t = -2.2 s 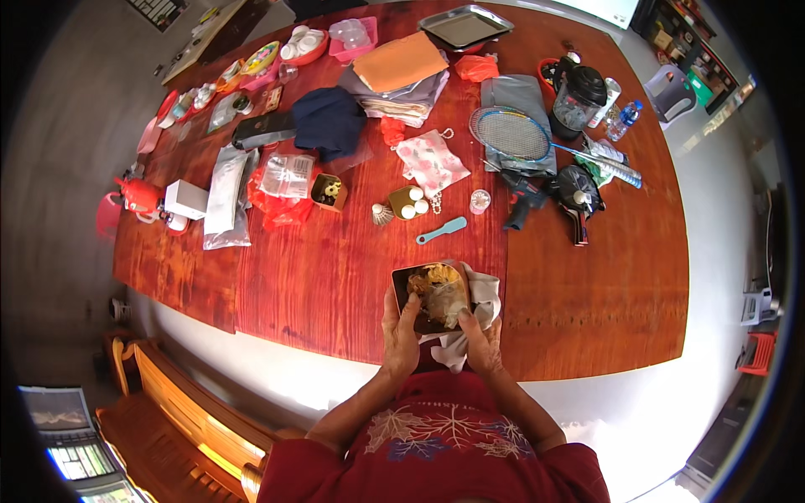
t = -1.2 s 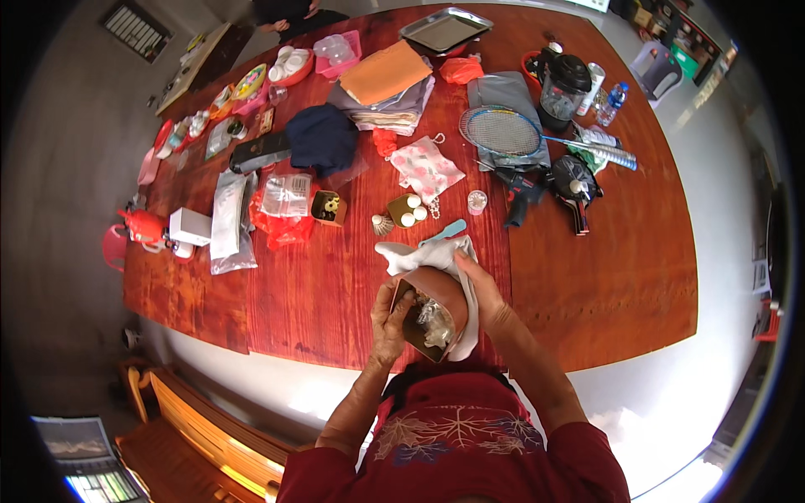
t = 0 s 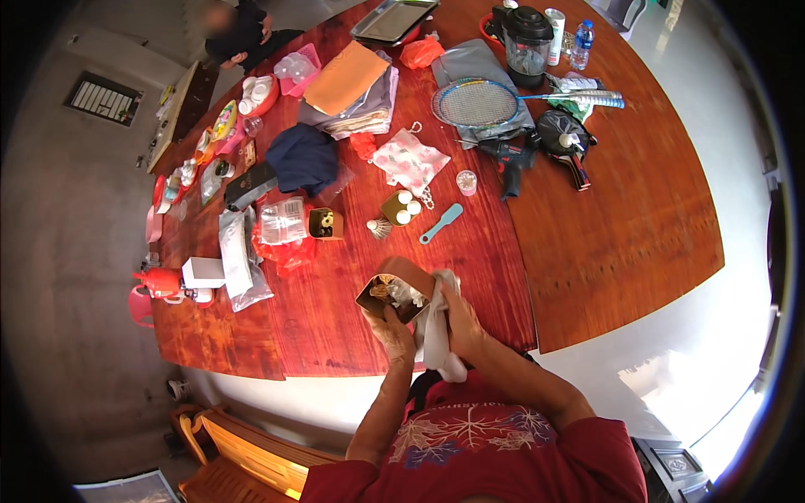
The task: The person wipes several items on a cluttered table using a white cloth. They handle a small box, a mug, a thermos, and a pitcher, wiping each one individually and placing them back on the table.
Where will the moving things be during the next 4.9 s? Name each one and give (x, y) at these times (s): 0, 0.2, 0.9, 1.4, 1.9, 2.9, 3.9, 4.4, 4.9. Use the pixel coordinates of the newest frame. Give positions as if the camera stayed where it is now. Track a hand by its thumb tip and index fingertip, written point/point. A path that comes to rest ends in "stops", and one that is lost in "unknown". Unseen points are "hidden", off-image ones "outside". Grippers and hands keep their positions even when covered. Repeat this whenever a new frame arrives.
white cloth: (436, 329) (443, 288) (441, 273) (450, 316) (464, 330) (461, 328) (585, 267) (598, 247) (533, 283)
brown square container with pale and amber pieces: (396, 290) (409, 281) (418, 253) (360, 214) (367, 191) stops
brown square container with gear-like parts: (326, 224) (326, 224) (326, 224) (326, 224) (326, 224) (333, 236) (547, 299) (582, 313) (559, 349)
left hand: (389, 307)/(368, 292) (414, 295)/(392, 282) (408, 262)/(403, 259) (359, 233)/(343, 229) (367, 204)/(357, 210) (339, 251)/(335, 248) (507, 273)/(519, 273) (541, 287)/(530, 269) (517, 292)/(529, 267)
right hand: (443, 283)/(423, 289) (456, 254)/(433, 262) (443, 286)/(443, 277) (453, 323)/(454, 318) (466, 333)/(464, 334) (463, 331)/(459, 330) (574, 286)/(574, 258) (598, 263)/(588, 245) (542, 302)/(527, 281)

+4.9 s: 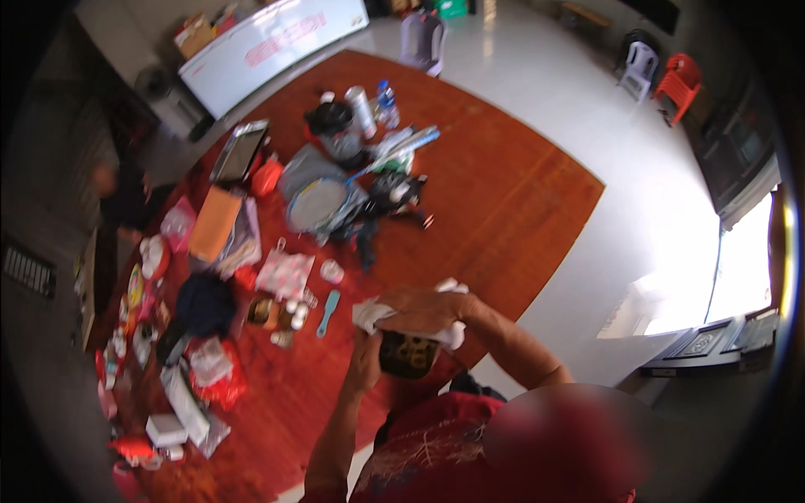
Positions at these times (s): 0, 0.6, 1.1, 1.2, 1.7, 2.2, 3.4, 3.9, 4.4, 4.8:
white cloth: (374, 316) (391, 281) (399, 274) (386, 277) (382, 287) (364, 286) (395, 319) (358, 290) (367, 268) (364, 353)
brown square container with gear-like parts: (409, 350) (364, 318) (373, 304) (370, 315) (356, 310) (343, 315) (356, 322) (319, 289) (340, 304) (318, 304)
left hand: (374, 330)/(378, 308) (330, 318)/(346, 301) (333, 311)/(341, 296) (331, 297)/(340, 282) (314, 305)/(336, 292) (308, 312)/(334, 292) (323, 292)/(333, 285) (288, 299)/(312, 283) (295, 301)/(312, 281) (282, 316)/(297, 297)
right hand: (385, 325)/(373, 317) (395, 291)/(386, 285) (400, 295)/(388, 274) (391, 297)/(376, 279) (380, 307)/(380, 284) (371, 330)/(354, 293) (352, 285)/(339, 269) (336, 333)/(334, 302) (368, 241)/(334, 251) (358, 315)/(341, 314)

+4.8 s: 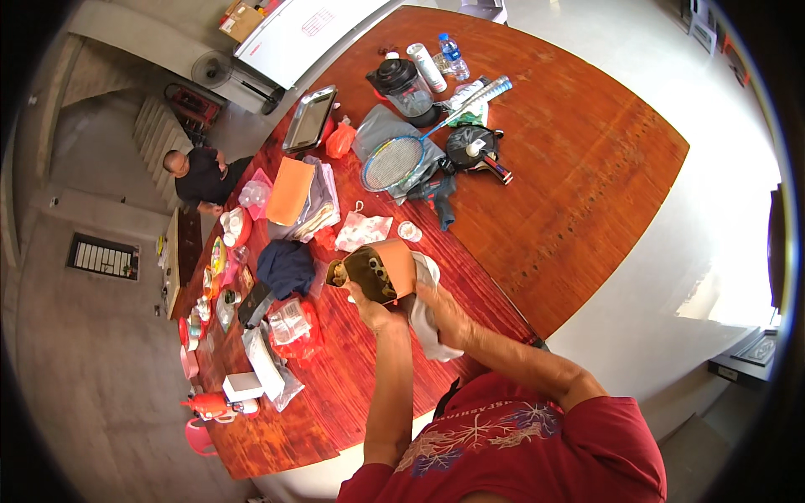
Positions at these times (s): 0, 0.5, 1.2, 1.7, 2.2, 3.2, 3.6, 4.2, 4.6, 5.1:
white cloth: (426, 322) (423, 250) (444, 331) (419, 385) (460, 367) (448, 337) (457, 347) (482, 343) (480, 355) (395, 415)
brown square container with gear-like parts: (380, 273) (418, 301) (405, 324) (364, 352) (332, 320) (327, 304) stops
left hand: (347, 284)/(365, 263) (381, 295)/(397, 282) (396, 336)/(407, 332) (364, 360)/(379, 366) (342, 329)/(341, 331) (391, 360)/(372, 364) (415, 360)/(389, 355) (429, 391)/(418, 386) (418, 413)/(418, 411) (369, 450)/(369, 448)
right hand: (421, 284)/(407, 282) (428, 257)/(420, 244) (445, 346)/(439, 318) (422, 372)/(408, 367) (462, 355)/(457, 348) (442, 360)/(429, 347) (463, 357)/(451, 354) (473, 333)/(465, 327) (472, 346)/(468, 336) (390, 411)/(384, 404)

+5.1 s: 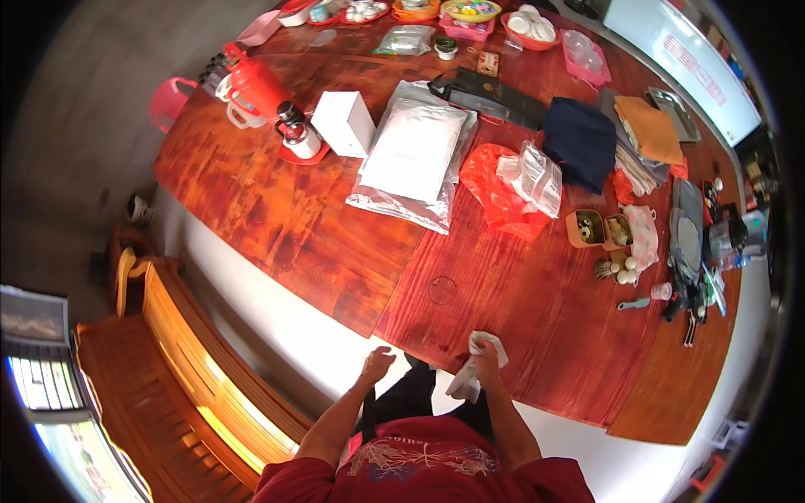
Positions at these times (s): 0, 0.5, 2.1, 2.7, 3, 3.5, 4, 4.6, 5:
white cloth: (475, 363) (457, 329) (318, 223) (316, 227) (329, 211) (346, 239) (349, 252) (306, 245) (305, 173)
white cardboard box: (343, 123) (343, 123) (312, 253) (309, 260) (319, 253) (330, 251) (329, 246) (271, 186) (266, 180)
left hand: (394, 357)/(389, 350) (377, 321)/(371, 316) (329, 268)/(312, 233) (333, 282)/(322, 253) (332, 278)/(300, 237) (336, 282)/(305, 242) (333, 274)/(308, 235) (248, 211)/(249, 184) (254, 210)/(264, 184)
right hand: (475, 354)/(476, 342) (462, 321)/(464, 307) (309, 254)/(301, 227) (299, 254)/(291, 241) (317, 224)/(312, 211) (345, 224)/(342, 209) (340, 223)/(340, 222) (323, 208)/(320, 197) (282, 221)/(273, 185)

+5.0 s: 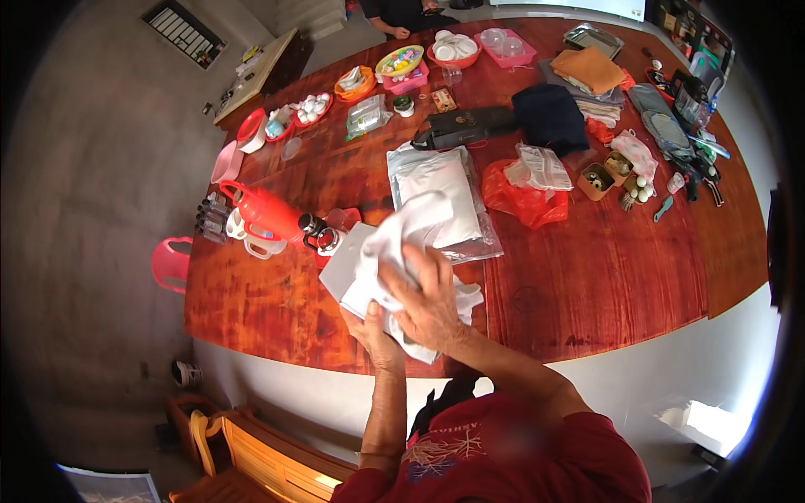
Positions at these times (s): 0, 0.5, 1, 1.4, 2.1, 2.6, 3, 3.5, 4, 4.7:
white cloth: (402, 249) (447, 313) (430, 315) (436, 354) (392, 320) (466, 379) (418, 334) (355, 326) (361, 351) (407, 355)
white cardboard box: (356, 277) (363, 306) (366, 327) (342, 313) (321, 344) (390, 353) (378, 356) (358, 355) (351, 361) (311, 326)
left hand: (366, 305)/(354, 282) (330, 349)/(335, 301) (331, 376)/(335, 329) (289, 361)/(300, 307) (273, 348)/(291, 298) (329, 352)/(334, 312) (366, 397)/(336, 333) (343, 383)/(307, 315) (335, 385)/(316, 314) (260, 344)/(258, 286)
right hand: (399, 300)/(384, 270) (441, 322)/(434, 289) (401, 285)/(394, 260) (438, 307)/(413, 308) (387, 334)/(381, 298) (398, 309)/(388, 308) (402, 345)/(397, 307) (348, 339)/(331, 311) (353, 366)/(336, 340) (372, 302)/(359, 305)

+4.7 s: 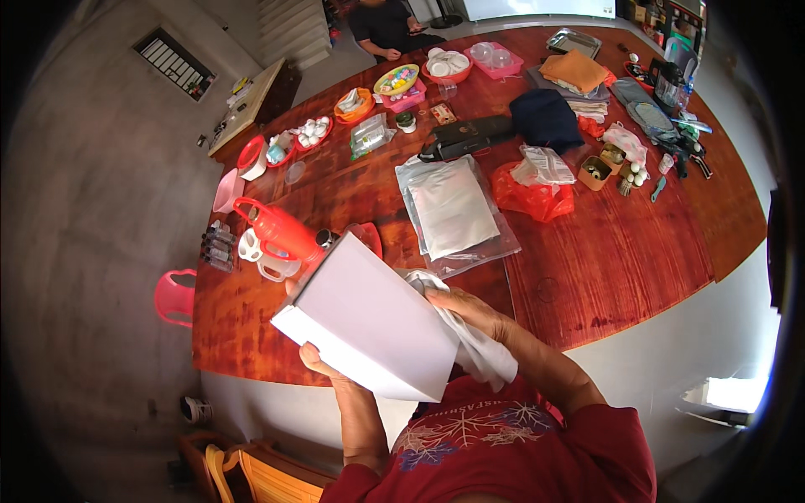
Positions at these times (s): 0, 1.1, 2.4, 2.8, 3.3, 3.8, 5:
white cloth: (468, 337) (515, 339) (580, 307) (594, 314) (571, 351) (483, 343) (485, 346)
white cardboard box: (367, 319) (430, 306) (542, 321) (556, 325) (509, 319) (392, 268) (376, 207)
left hand: (316, 342)/(304, 285) (423, 349)/(353, 318) (560, 343)/(450, 325) (558, 381)/(481, 330) (510, 381)/(449, 307) (413, 310)/(371, 272) (400, 229)/(356, 238)
right hand: (431, 286)/(411, 296) (512, 282)/(491, 284) (573, 282)/(543, 275) (540, 268)/(513, 289) (514, 311)/(503, 326) (484, 312)/(469, 321) (500, 325)/(490, 332)

